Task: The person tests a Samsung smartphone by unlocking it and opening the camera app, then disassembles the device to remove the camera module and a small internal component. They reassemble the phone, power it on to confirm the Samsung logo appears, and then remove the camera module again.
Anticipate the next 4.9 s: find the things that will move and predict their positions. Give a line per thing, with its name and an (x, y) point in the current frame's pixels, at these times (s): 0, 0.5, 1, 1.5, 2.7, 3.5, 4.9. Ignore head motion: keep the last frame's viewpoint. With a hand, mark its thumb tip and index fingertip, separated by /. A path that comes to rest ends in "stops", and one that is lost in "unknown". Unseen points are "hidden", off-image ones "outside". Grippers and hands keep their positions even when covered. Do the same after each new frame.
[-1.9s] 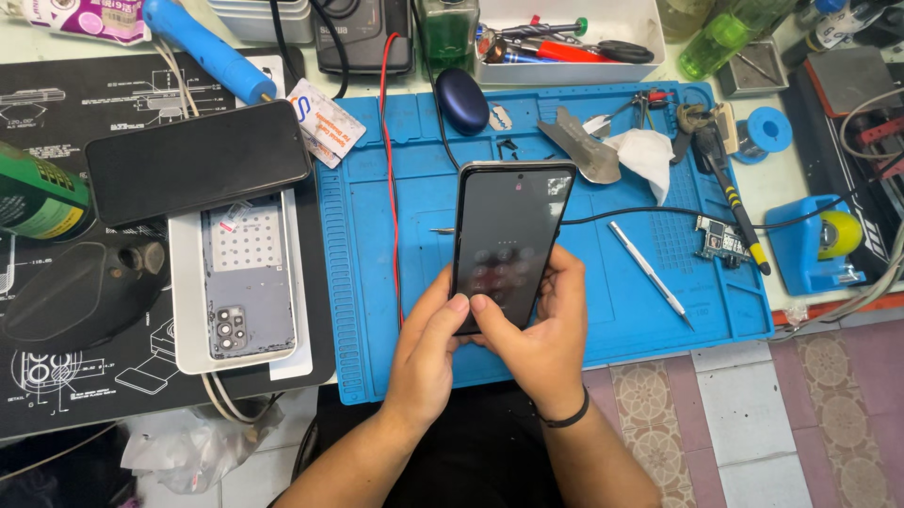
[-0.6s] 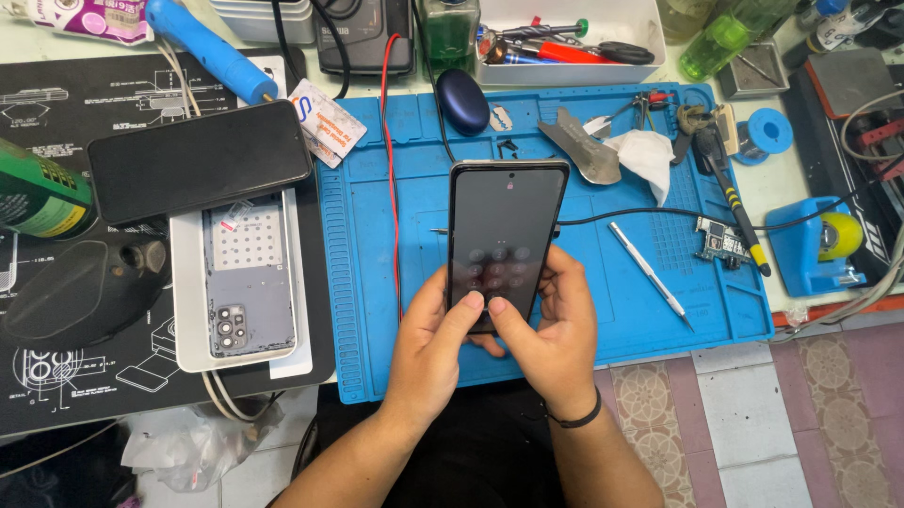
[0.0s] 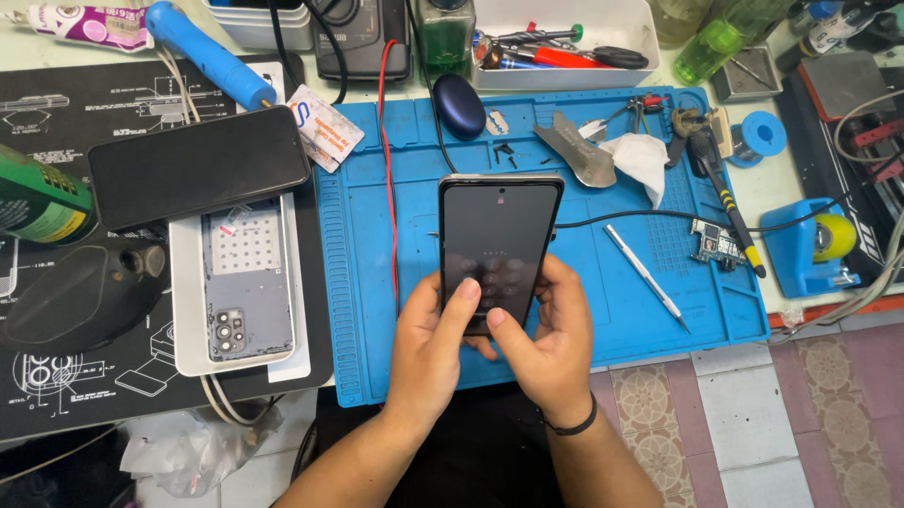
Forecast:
Samsung smartphone: (496, 254) (525, 171) (566, 47) (542, 66) (523, 73) (497, 84) (507, 101)
left hand: (473, 281)/(485, 265) (474, 206)/(505, 185) (525, 61)/(549, 58) (501, 77)/(537, 81) (478, 90)/(510, 84) (444, 95)/(486, 97) (445, 122)/(485, 119)
right hand: (495, 308)/(525, 250) (542, 252)/(552, 176) (577, 115)/(590, 52) (568, 152)/(574, 84) (542, 163)/(555, 88) (517, 175)/(529, 102) (517, 171)/(533, 127)

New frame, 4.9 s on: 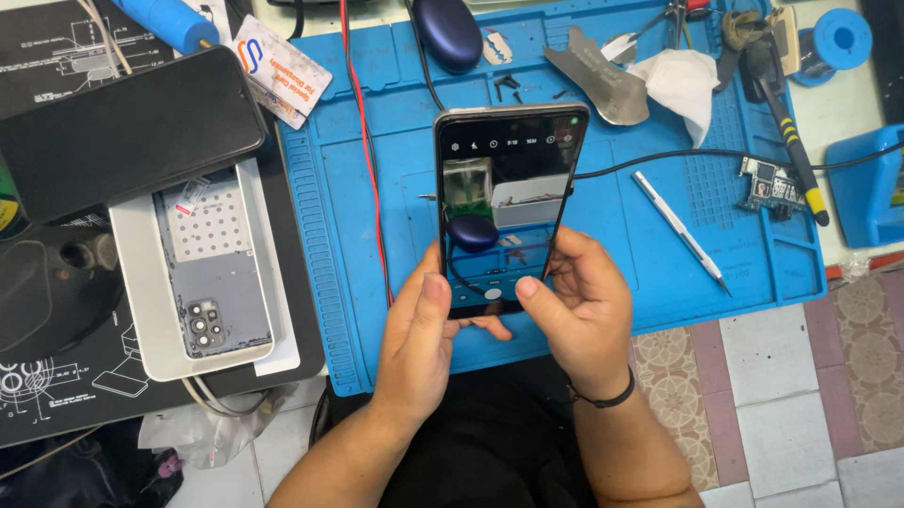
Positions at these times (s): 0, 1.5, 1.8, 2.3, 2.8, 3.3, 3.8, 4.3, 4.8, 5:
left hand: (431, 271)/(479, 227) (432, 280)/(480, 232) (435, 284)/(483, 235) (429, 286)/(479, 239) (429, 291)/(482, 245) (426, 285)/(476, 235) (424, 282)/(475, 232) (422, 280)/(479, 236) (427, 283)/(472, 232) (430, 284)/(475, 233)
right hand: (520, 283)/(536, 227) (508, 287)/(533, 238) (494, 290)/(531, 243) (501, 294)/(528, 244) (503, 302)/(530, 247) (501, 299)/(527, 237) (502, 295)/(526, 233) (505, 299)/(529, 241) (506, 292)/(530, 239) (502, 287)/(527, 239)

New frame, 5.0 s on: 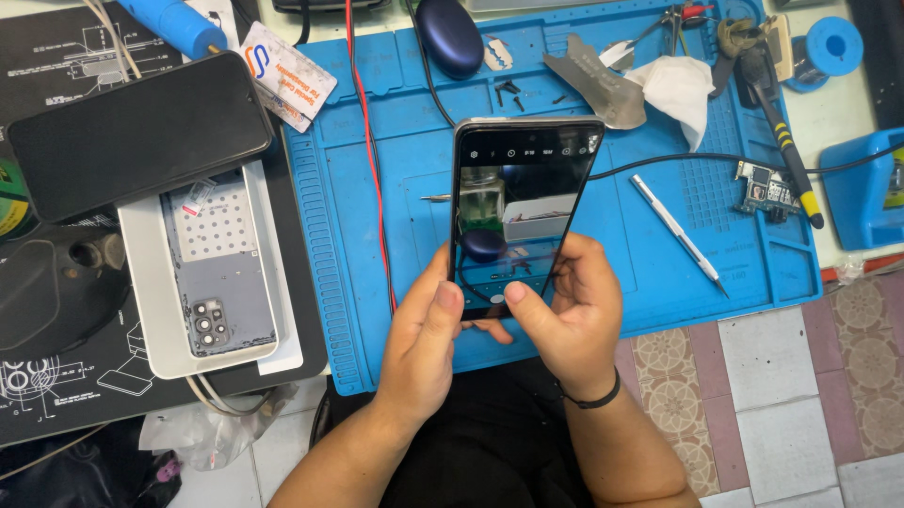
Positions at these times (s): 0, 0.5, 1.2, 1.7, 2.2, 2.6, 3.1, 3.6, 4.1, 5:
Samsung smartphone: (520, 216) (513, 216) (517, 214) (521, 217) (517, 220) (514, 220) (503, 228) (553, 301) (680, 293) (523, 292)
left hand: (445, 282)/(485, 233) (442, 277)/(495, 234) (445, 280)/(487, 229) (450, 282)/(478, 228) (446, 283)/(483, 230) (443, 283)/(481, 230) (443, 297)/(470, 231) (513, 400)/(506, 265) (497, 488)/(497, 408) outside/(408, 423)
right hand: (512, 285)/(536, 240) (517, 295)/(536, 232) (514, 291)/(537, 232) (512, 278)/(536, 241) (528, 290)/(540, 237) (529, 289)/(538, 238) (553, 284)/(537, 250) (615, 415)/(534, 259) (735, 421)/(578, 286) (570, 341)/(527, 238)

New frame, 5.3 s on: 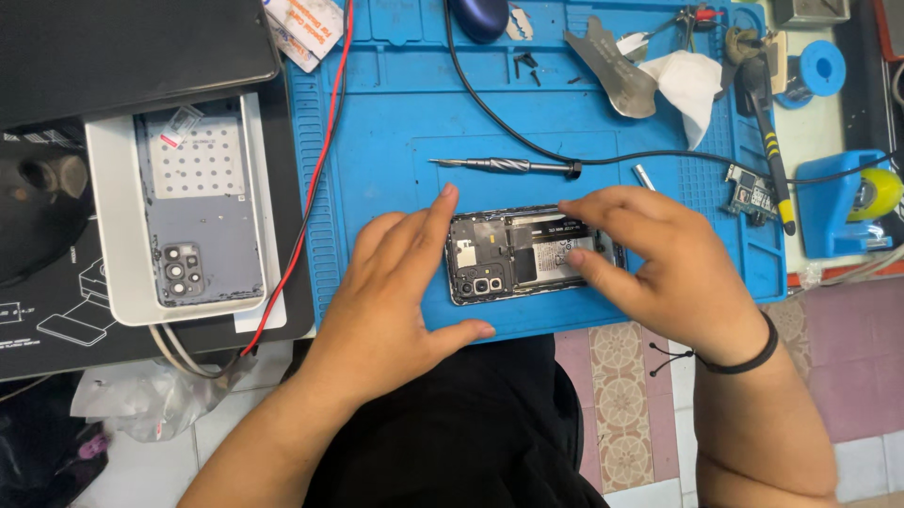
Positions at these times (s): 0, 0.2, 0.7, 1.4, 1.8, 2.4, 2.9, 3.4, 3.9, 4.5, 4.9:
Samsung smartphone: (534, 254) (528, 250) (503, 235) (472, 219) (450, 208) (436, 197) (444, 198) (454, 193) (456, 194) (464, 202) (470, 209)
black motherboard cover plate: (482, 257) (482, 257) (482, 257) (465, 245) (459, 239) (459, 236) (460, 236) (469, 245) (472, 247) (487, 240) (496, 99)
silver precision screwdriver: (508, 167) (508, 167) (491, 149) (496, 141) stops
left hand: (487, 336)/(448, 187) (477, 317)/(435, 179) (461, 300)/(418, 174) (442, 283)/(408, 167) (429, 271)/(396, 154) (423, 262)/(387, 148) (426, 264)/(394, 151) (422, 267)/(387, 150) (424, 269)/(391, 156) (427, 273)/(402, 164) (425, 275)/(383, 154)
right hand: (573, 262)/(568, 212) (569, 188)/(561, 160) (536, 171)/(533, 151) (477, 242)/(488, 214) (476, 207)/(477, 197) (464, 208)/(471, 189) (469, 211)/(469, 190) (478, 220)/(480, 209) (482, 224)/(482, 215) (496, 210)/(495, 204) (503, 68)/(506, 69)

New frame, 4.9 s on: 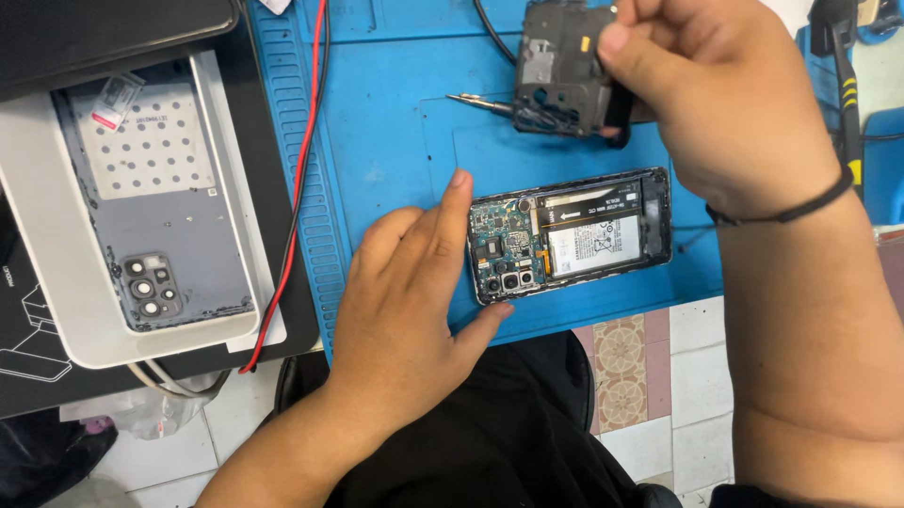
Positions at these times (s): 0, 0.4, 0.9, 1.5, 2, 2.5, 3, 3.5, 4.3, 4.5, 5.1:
Samsung smartphone: (568, 236) (568, 237) (556, 235) (548, 239) (535, 246) (552, 240) (550, 240) (545, 239) (551, 238) stops
black motherboard cover plate: (568, 71) (541, 75) stops
left hand: (502, 310)/(456, 172) (497, 305)/(452, 164) (487, 300)/(438, 162) (492, 300)/(441, 165) (495, 300)/(448, 165) (490, 298)/(439, 160) (481, 303)/(432, 165) (479, 303)/(430, 161) (483, 304)/(477, 244) (488, 303)/(478, 257) (493, 301)/(482, 270)
right hand: (611, 41)/(615, 42) (579, 83)/(582, 53) (524, 249)/(517, 227) (549, 265)/(535, 249) (547, 266)/(524, 251) (529, 280)/(517, 248) (502, 277)/(500, 255) (495, 266)/(493, 250) (514, 262)/(505, 240) (524, 263)/(514, 238) (518, 280)/(512, 254)

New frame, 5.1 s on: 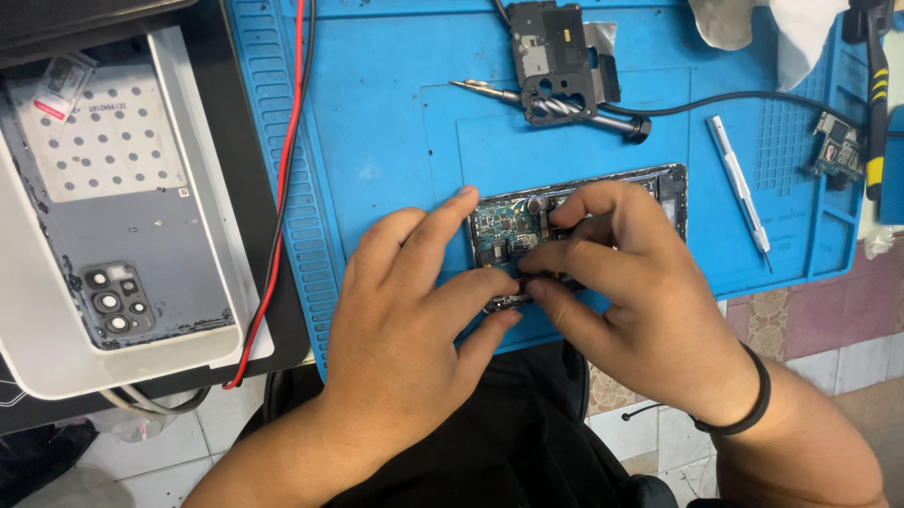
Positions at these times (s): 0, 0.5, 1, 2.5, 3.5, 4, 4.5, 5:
Samsung smartphone: (568, 234) (567, 237) (580, 246) (580, 246) (580, 246) (580, 246) (595, 233) (596, 231)
small camera module: hidden (536, 262) (595, 384) (624, 461) (595, 403) hidden hidden hidden
left hand: (512, 320)/(501, 288) (523, 325)/(505, 265) (581, 413)/(602, 373) (648, 501)/(662, 473) (589, 426)/(600, 327) (543, 328)/(575, 233) (543, 291)/(651, 189) (538, 290)/(645, 187)
right hand: (538, 296)/(533, 268) (555, 285)/(558, 262) (608, 383)/(599, 376) (641, 441)/(604, 436) (606, 407)/(611, 392) (604, 318)/(611, 293) (594, 308)/(575, 289) (587, 302)/(567, 286)

